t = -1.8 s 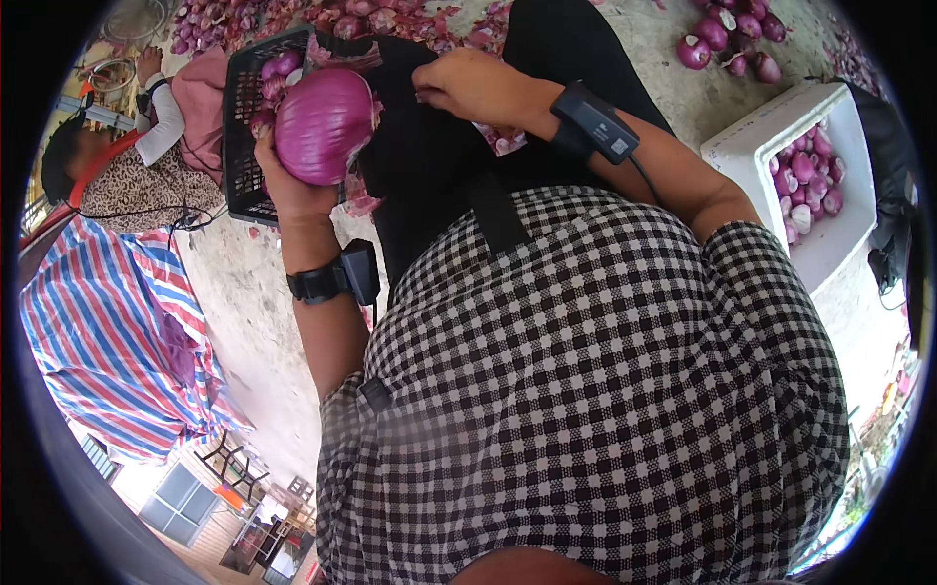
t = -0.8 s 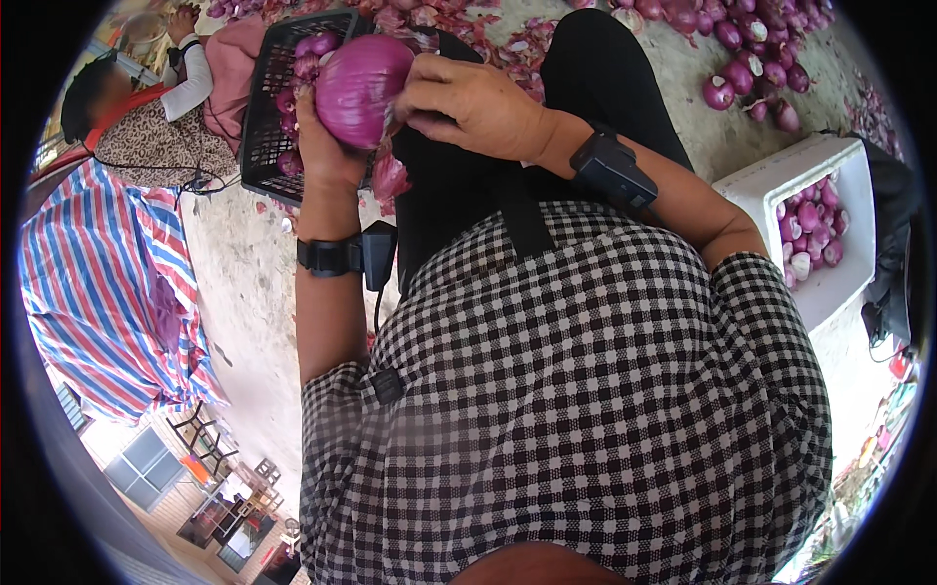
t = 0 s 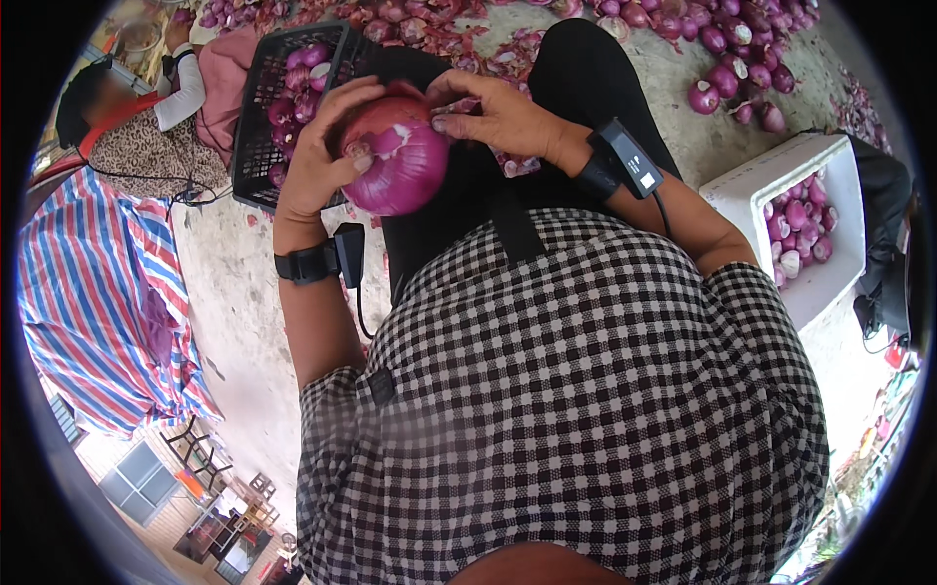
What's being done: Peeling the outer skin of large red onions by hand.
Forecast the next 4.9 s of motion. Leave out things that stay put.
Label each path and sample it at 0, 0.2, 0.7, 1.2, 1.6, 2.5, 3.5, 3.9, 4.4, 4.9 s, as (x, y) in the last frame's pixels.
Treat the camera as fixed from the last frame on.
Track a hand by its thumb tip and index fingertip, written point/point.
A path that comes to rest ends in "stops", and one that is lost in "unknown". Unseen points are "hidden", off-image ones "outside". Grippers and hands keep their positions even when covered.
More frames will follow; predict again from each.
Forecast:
large red onion: (392, 154) (390, 152) (384, 155) (411, 134) (433, 109) (423, 122) (411, 110) (422, 106) stops
left hand: (377, 157)/(380, 86) (360, 158)/(358, 104) (320, 137)/(349, 111) (363, 103)/(401, 87) (426, 76)/(443, 60) (419, 122)/(391, 78) (398, 108)/(395, 62) (408, 102)/(404, 56) (410, 93)/(404, 53) (404, 91)/(401, 55)
right hand: (435, 125)/(422, 101) (435, 125)/(427, 112) (524, 73)/(524, 36) (443, 134)/(448, 83) (471, 107)/(460, 67) (468, 127)/(449, 80) (417, 126)/(411, 75) (439, 113)/(430, 71) (443, 110)/(435, 83) (445, 102)/(438, 85)

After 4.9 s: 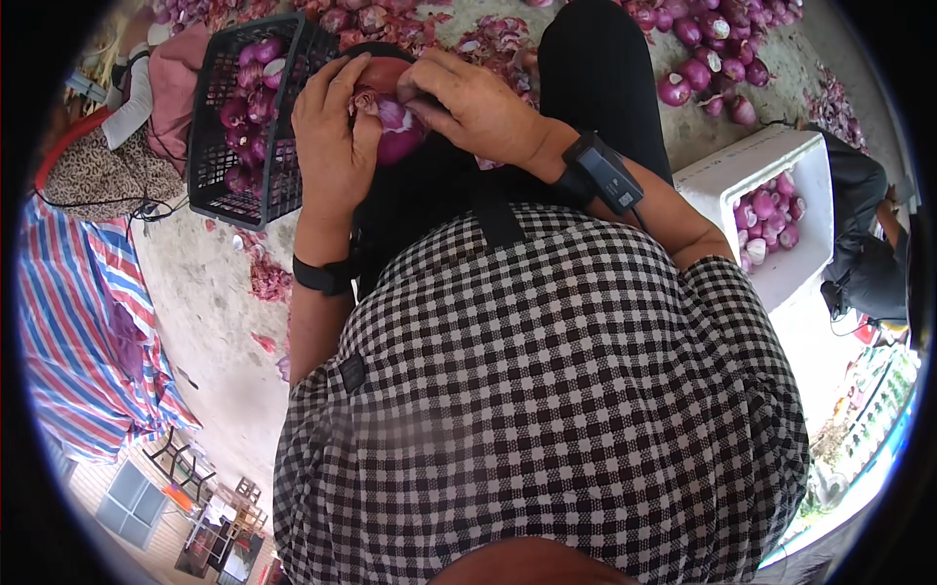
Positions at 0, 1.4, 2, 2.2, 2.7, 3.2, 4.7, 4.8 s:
large red onion: (385, 110) (349, 107) (356, 96) (367, 91) (364, 90) (362, 100) (398, 120) (400, 122)
left hand: (371, 99)/(367, 57) (303, 87)/(312, 69) (304, 66)/(321, 55) (316, 56)/(333, 46) (312, 67)/(336, 50) (323, 71)/(351, 54) (407, 159)/(393, 63) (409, 161)/(396, 67)
right hand: (416, 110)/(409, 91) (473, 118)/(454, 111) (436, 106)/(431, 84) (410, 123)/(409, 103) (424, 116)/(408, 110) (456, 108)/(453, 92) (412, 104)/(406, 76) (415, 102)/(406, 76)

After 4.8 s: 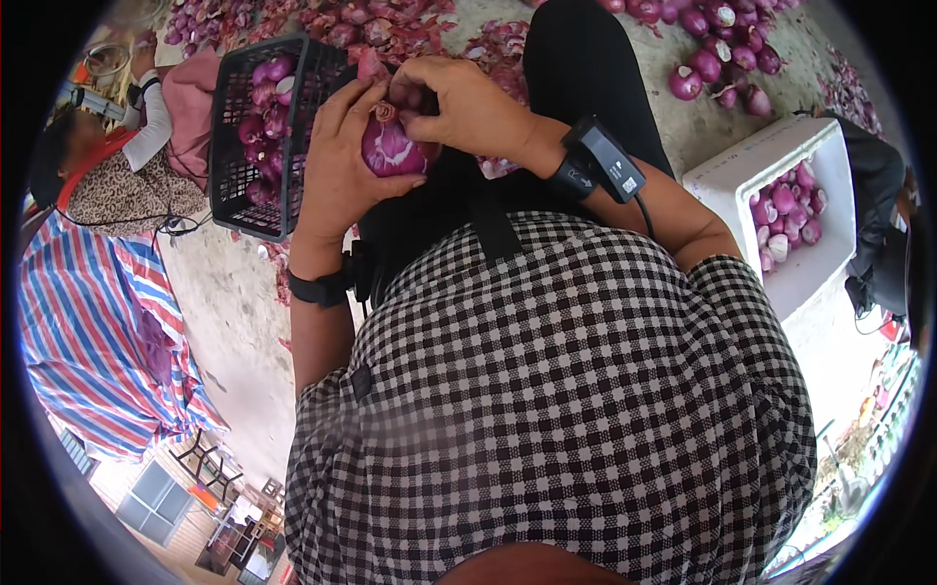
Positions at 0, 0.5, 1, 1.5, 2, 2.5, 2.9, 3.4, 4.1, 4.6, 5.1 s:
large red onion: (397, 137) (395, 137) (374, 136) (375, 135) (387, 132) (379, 130) (364, 129) (363, 121) (372, 139) (377, 137) (379, 134)
left hand: (410, 174)/(387, 85) (405, 174)/(382, 91) (399, 174)/(345, 103) (400, 166)/(353, 94) (407, 165)/(371, 88) (402, 162)/(358, 84) (381, 145)/(340, 84) (363, 130)/(330, 89) (389, 165)/(356, 93) (393, 167)/(365, 95) (393, 162)/(366, 90)
right hand: (409, 118)/(399, 93) (419, 106)/(403, 86) (467, 91)/(460, 88) (411, 135)/(391, 101) (417, 127)/(405, 104) (421, 115)/(415, 100) (430, 116)/(425, 115) (500, 123)/(497, 109) (423, 138)/(392, 97) (423, 133)/(412, 115) (415, 124)/(407, 98)

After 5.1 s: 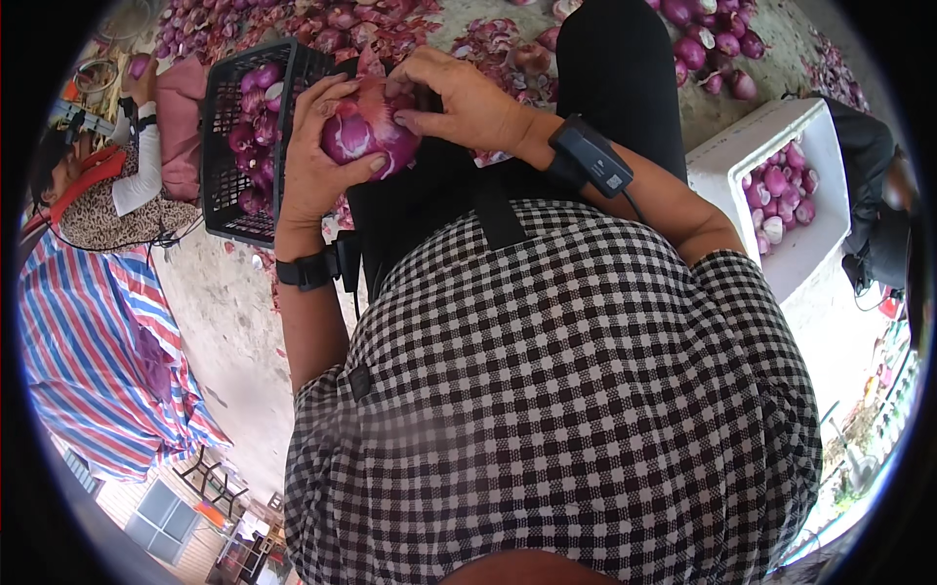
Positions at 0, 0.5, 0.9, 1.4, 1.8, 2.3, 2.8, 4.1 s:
large red onion: (370, 129) (370, 129) (368, 127) (332, 129) (333, 113) (349, 135) (370, 156) (386, 147)
left hand: (385, 156)/(357, 86) (388, 154)/(359, 84) (383, 151)/(342, 85) (308, 147)/(292, 116) (317, 126)/(291, 103) (327, 164)/(316, 90) (385, 168)/(352, 95) (404, 163)/(377, 87)
right hand: (406, 118)/(398, 92) (410, 117)/(402, 94) (416, 103)/(410, 95) (471, 131)/(462, 127) (422, 133)/(416, 105) (392, 98)/(381, 66) (393, 138)/(374, 89) (417, 140)/(400, 113)

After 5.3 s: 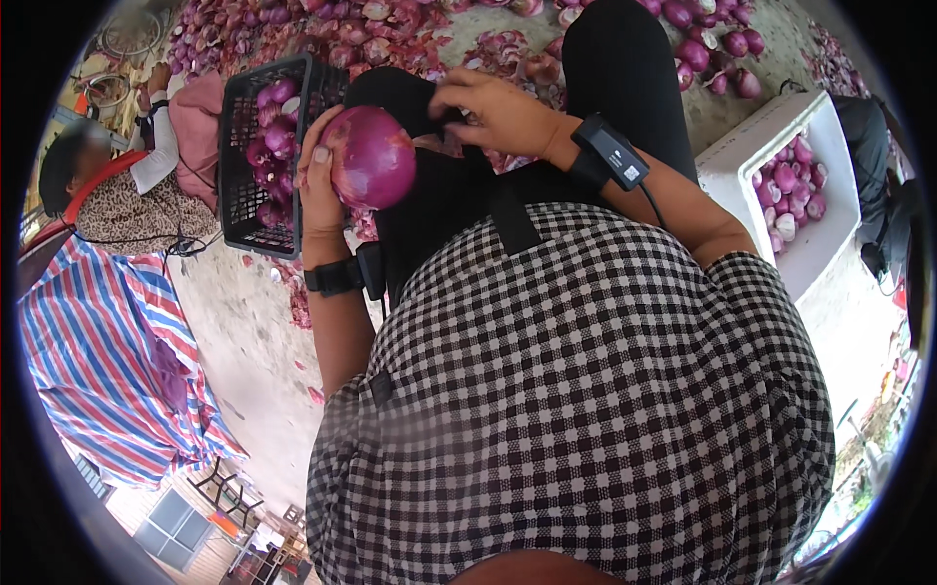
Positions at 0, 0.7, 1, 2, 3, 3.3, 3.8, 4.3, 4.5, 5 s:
large red onion: (367, 156) (368, 145) (382, 145) (377, 147) (357, 156) (349, 148) (371, 122) (402, 129) (409, 123) (421, 122)
left hand: (319, 144)/(338, 110) (323, 116)/(352, 96) (345, 119)/(359, 94) (332, 126)/(350, 100) (297, 138)/(334, 107) (292, 131)/(327, 106) (309, 104)/(340, 89) (405, 148)/(367, 85) (423, 164)/(369, 86) (428, 155)/(377, 84)
right hand: (455, 127)/(438, 115) (418, 139)/(405, 120) (414, 127)/(413, 106) (436, 124)/(429, 117) (416, 150)/(403, 137) (442, 169)/(431, 168) (416, 161)/(430, 149) (430, 148)/(424, 74) (437, 142)/(432, 70) (440, 136)/(434, 68)

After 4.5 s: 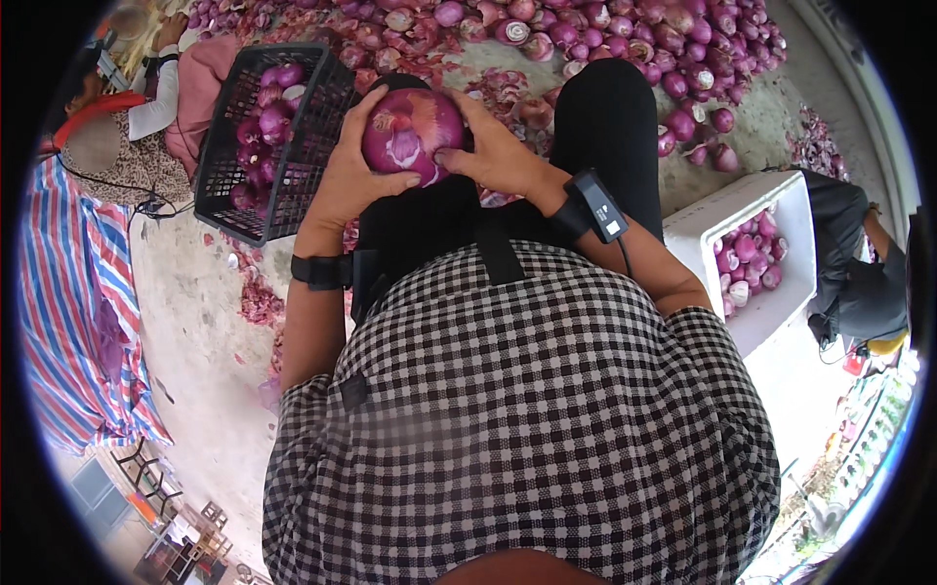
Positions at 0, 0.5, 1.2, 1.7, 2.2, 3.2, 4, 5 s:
large red onion: (413, 136) (424, 137) (430, 139) (428, 143) (431, 150) (425, 145) (422, 146) (414, 130)
left hand: (418, 177)/(386, 90) (425, 170)/(394, 90) (374, 134)/(415, 111) (374, 142)/(411, 117) (375, 147)/(410, 118) (366, 141)/(407, 114) (359, 141)/(401, 117) (345, 124)/(394, 102)
right hand: (435, 160)/(446, 91) (439, 155)/(448, 90) (450, 138)/(461, 88) (462, 150)/(463, 100) (475, 132)/(467, 102) (451, 138)/(452, 118) (454, 132)/(455, 119) (429, 239)/(419, 227)

